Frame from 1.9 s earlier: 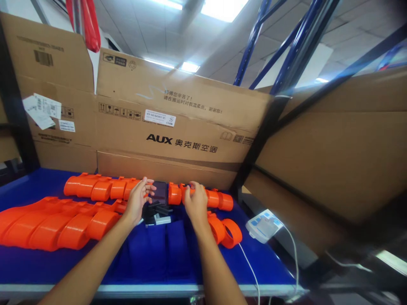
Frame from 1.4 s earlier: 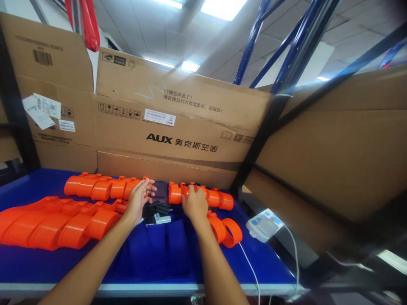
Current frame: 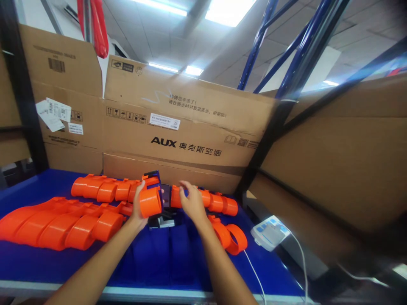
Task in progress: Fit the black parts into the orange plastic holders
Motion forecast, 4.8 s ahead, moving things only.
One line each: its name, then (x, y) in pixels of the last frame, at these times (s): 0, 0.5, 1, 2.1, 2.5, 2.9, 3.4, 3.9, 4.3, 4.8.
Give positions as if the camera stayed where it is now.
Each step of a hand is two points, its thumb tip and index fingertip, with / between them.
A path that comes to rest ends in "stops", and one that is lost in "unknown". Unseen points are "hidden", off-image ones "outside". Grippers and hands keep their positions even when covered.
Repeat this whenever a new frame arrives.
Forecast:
orange plastic tape holder: (150, 201) (160, 214) (165, 222) (153, 220) (152, 221) (152, 221) (160, 220) (165, 227) stops
blue plastic guard: (153, 180) (164, 185) (169, 193) (169, 186) (165, 188) (165, 189) (168, 190) (168, 199) stops
black plastic strip: (152, 174) (163, 180) (168, 187) (162, 182) (161, 184) (162, 185) (164, 185) (166, 192) stops
left hand: (145, 181)/(157, 183) (158, 187)/(161, 187) (165, 192)/(162, 181) (158, 188)/(161, 178) (156, 187)/(156, 179) (156, 188)/(156, 181) (160, 189)/(158, 180) (170, 195)/(168, 190) (169, 196)/(168, 190) (168, 193)/(166, 194)
right hand: (182, 189)/(178, 183) (181, 190)/(177, 186) (174, 199)/(172, 200) (176, 203)/(172, 199) (184, 221)/(179, 220) (186, 224)/(181, 223) (169, 194)/(170, 186) (173, 198)/(172, 195) (173, 201)/(171, 197) (176, 203)/(171, 190)

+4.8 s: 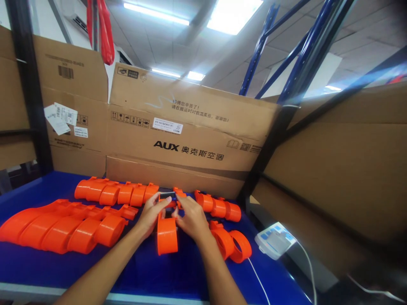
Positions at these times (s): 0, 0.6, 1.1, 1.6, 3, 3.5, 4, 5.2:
orange plastic tape holder: (167, 234) (161, 236) (162, 238) (155, 235) (160, 236) (146, 227) (153, 232) (158, 232)
blue plastic guard: (172, 201) (172, 199) (174, 203) (193, 196) hidden hidden hidden hidden
black plastic strip: (167, 196) (169, 197) (167, 198) (165, 196) (171, 199) (169, 215) hidden hidden
silver metal blade: hidden (167, 192) (167, 194) (163, 191) (166, 193) (154, 186) (162, 190) (181, 194)
left hand: (171, 197)/(168, 198) (168, 194)/(168, 195) (169, 197)/(166, 197) (163, 193)/(163, 194) (166, 193)/(166, 196) (143, 180)/(151, 200) (156, 187)/(160, 198) (163, 193)/(164, 189)
right hand: (179, 207)/(174, 193) (175, 207)/(174, 196) (176, 206)/(174, 200) (193, 196)/(189, 200) (175, 204)/(172, 196) (175, 217)/(173, 213) (176, 206)/(174, 208) (184, 195)/(184, 195)

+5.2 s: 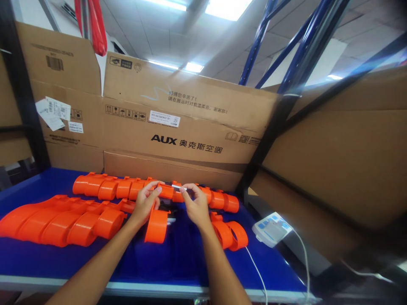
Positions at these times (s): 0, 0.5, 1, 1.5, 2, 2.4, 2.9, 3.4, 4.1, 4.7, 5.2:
orange plastic tape holder: (156, 225) (170, 207) (181, 191) (191, 177) (191, 191) stops
orange plastic tape holder: (223, 234) (223, 234) (223, 234) (223, 234) (223, 234) (214, 234) (200, 226) (216, 220) (160, 205) (165, 218) (162, 219)
silver metal blade: (179, 187) (161, 209) (168, 221) (168, 221) (168, 221) hidden hidden hidden hidden hidden hidden
blue plastic guard: hidden hidden hidden hidden hidden hidden hidden hidden (163, 177) (170, 190) (168, 190)
black plastic strip: hidden hidden hidden hidden hidden hidden hidden hidden (161, 173) (167, 184) (167, 183)
right hand: (182, 188)/(182, 188) (167, 205)/(166, 207) (174, 198)/(171, 191) (189, 184)/(200, 175) (189, 188)/(195, 183) (209, 217)/(212, 213) (202, 222)/(198, 218) (209, 202)/(207, 201) (174, 181)/(172, 181) (174, 196)/(175, 199) (175, 196)/(175, 201)

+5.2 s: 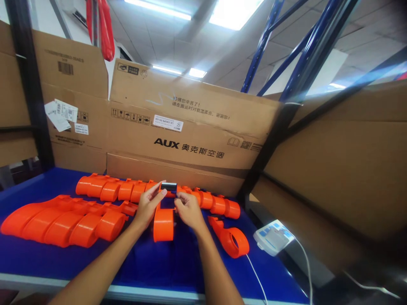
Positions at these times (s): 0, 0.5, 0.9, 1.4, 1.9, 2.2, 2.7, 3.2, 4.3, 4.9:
orange plastic tape holder: (163, 223) (154, 216) (147, 211) (157, 219) (163, 233) (163, 234) (163, 229) (167, 230) hidden (160, 235)
blue plastic guard: (170, 193) (164, 186) (159, 180) (167, 189) (175, 200) (176, 201) (172, 195) (172, 199) hidden hidden
black plastic strip: (169, 186) (160, 183) (152, 180) (162, 184) (170, 195) (169, 197) (166, 193) (166, 193) hidden (170, 197)
right hand: (177, 200)/(176, 205) (171, 214)/(168, 210) (165, 221)/(168, 227) (170, 199)/(172, 186) (175, 203)/(174, 199) (176, 204)/(176, 204) (175, 204)/(174, 192) (177, 204)/(173, 191) (175, 205)/(174, 208) (178, 198)/(174, 188)

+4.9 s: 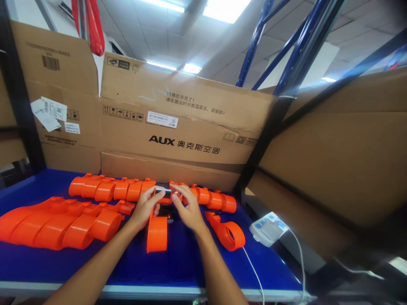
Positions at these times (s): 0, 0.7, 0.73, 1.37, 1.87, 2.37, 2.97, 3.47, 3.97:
orange plastic tape holder: (157, 232) (149, 225) (148, 224) (149, 225) (151, 228) (163, 232) (154, 224) (139, 209) (140, 211)
black plastic strip: (167, 194) (173, 190) (174, 190) (164, 203) hidden hidden hidden hidden hidden
silver metal blade: (163, 189) (158, 184) (157, 183) (158, 184) (161, 186) (171, 190) (182, 187) (165, 210) (163, 217)
left hand: (165, 191)/(165, 190) (153, 180)/(160, 192) (150, 178)/(160, 192) (152, 179)/(161, 192) (156, 184)/(160, 193) (171, 199)/(169, 190) (161, 189)/(162, 182) (143, 176)/(149, 179) (145, 177)/(149, 179)
right hand: (174, 194)/(171, 185) (176, 194)/(175, 187) (178, 193)/(176, 186) (167, 210)/(166, 204) (170, 201)/(169, 201) (175, 193)/(175, 192) (187, 187)/(186, 187) (167, 208)/(170, 208) (169, 207)/(167, 208)

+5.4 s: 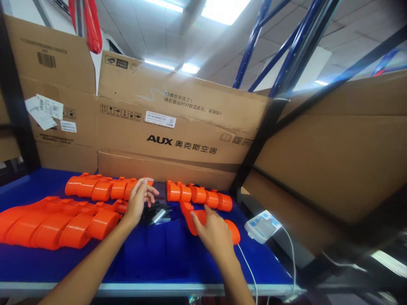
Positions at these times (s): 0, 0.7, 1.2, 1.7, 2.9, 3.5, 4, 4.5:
orange plastic tape holder: (232, 231) (219, 223) (168, 196) (154, 211) (161, 218) (162, 219) (145, 211) (133, 203)
left hand: (146, 180)/(152, 180) (151, 183)/(154, 184) (155, 185)/(159, 180) (152, 184)/(153, 185) (159, 187)/(157, 180) (162, 189)/(160, 180) (147, 179)/(149, 186) (130, 172)/(135, 177)
right hand: (197, 211)/(204, 207) (221, 213)/(222, 213) (168, 195)/(169, 186) (178, 184)/(171, 183) (170, 194)/(168, 194) (171, 197)/(166, 195) (168, 195)/(167, 193) (149, 212)/(146, 211)

